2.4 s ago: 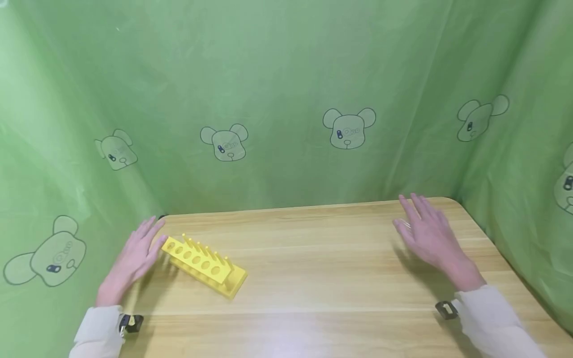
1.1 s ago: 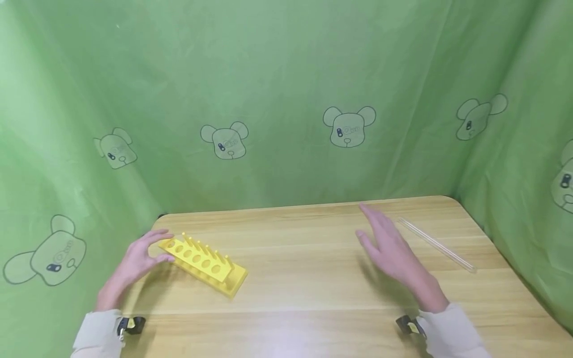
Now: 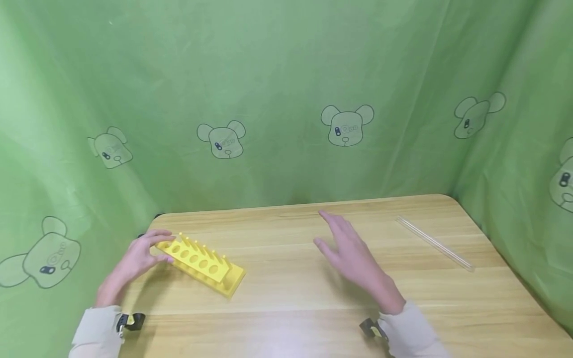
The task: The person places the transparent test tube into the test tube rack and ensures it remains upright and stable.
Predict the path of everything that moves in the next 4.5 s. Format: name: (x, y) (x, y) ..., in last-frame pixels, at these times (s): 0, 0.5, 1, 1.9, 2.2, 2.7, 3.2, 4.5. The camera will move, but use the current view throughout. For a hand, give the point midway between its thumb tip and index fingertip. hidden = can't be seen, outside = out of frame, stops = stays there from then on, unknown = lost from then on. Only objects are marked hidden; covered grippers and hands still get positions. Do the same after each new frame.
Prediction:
right hand: (331, 224) (318, 231) (301, 239) (266, 248) (257, 250) (240, 255) (230, 259) (220, 265)

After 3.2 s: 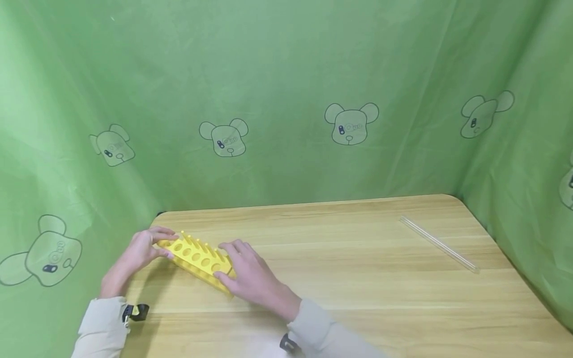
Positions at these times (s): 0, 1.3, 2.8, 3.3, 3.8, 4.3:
yellow test tube rack: (202, 263) (201, 262) (201, 259) (205, 258) (207, 256) (213, 255)
left hand: (191, 245) (191, 245) (193, 244) (196, 245) (200, 245) (206, 245)
right hand: (232, 258) (222, 264) (228, 264) (233, 260) (239, 257) (247, 253)

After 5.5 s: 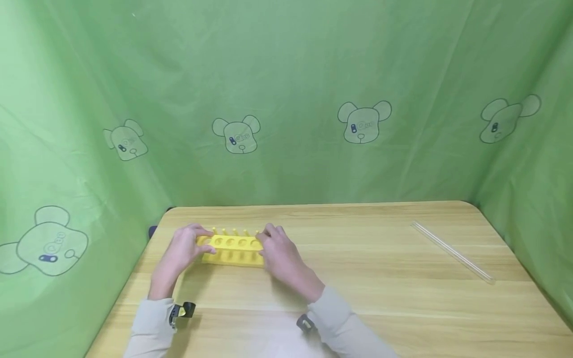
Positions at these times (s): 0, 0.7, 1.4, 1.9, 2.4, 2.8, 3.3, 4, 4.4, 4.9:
yellow test tube rack: (235, 249) (244, 246) (256, 243) (263, 242) (269, 241) (273, 242) (279, 241) (289, 240) (295, 239) (303, 239)
left hand: (230, 242) (239, 239) (250, 237) (257, 236) (263, 236) (267, 236) (273, 235) (282, 234) (288, 234) (296, 234)
right hand: (273, 243) (283, 239) (293, 235) (300, 234) (307, 234) (310, 234) (317, 234) (327, 233) (332, 232) (341, 231)

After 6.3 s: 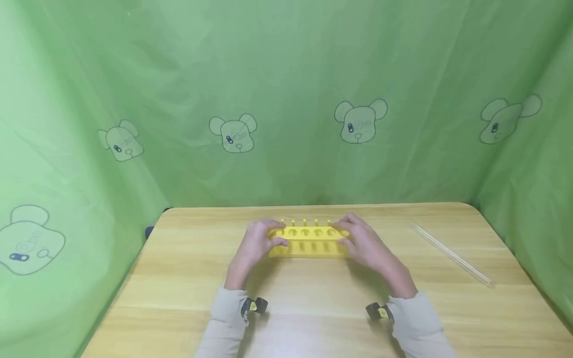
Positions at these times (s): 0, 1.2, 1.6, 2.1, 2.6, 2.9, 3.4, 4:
right hand: (348, 230) (354, 224) (372, 215) (397, 212) (416, 211) (424, 211) (432, 214) (433, 222)

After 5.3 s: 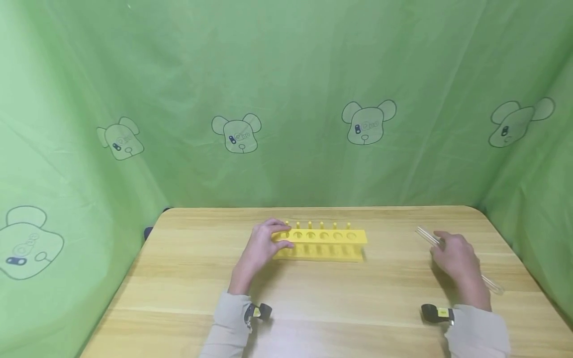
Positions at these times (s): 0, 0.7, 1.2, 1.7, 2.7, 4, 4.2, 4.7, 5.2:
transparent test tube: (459, 260) (460, 261) (460, 261) (461, 254) (464, 238) (453, 221) (452, 219) (450, 215) (438, 213)
right hand: (447, 238) (452, 242) (452, 242) (457, 233) (472, 216) (471, 200) (468, 198) (466, 197) (452, 195)

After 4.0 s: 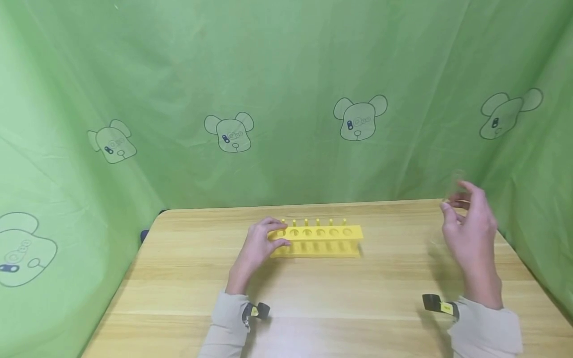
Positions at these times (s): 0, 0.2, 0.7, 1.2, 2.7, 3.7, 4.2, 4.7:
transparent test tube: (446, 213) (445, 211) (442, 208) (430, 206) (405, 204) (389, 204) (381, 204) (375, 204)
right hand: (462, 192) (460, 190) (457, 189) (444, 187) (419, 185) (403, 186) (395, 188) (391, 187)

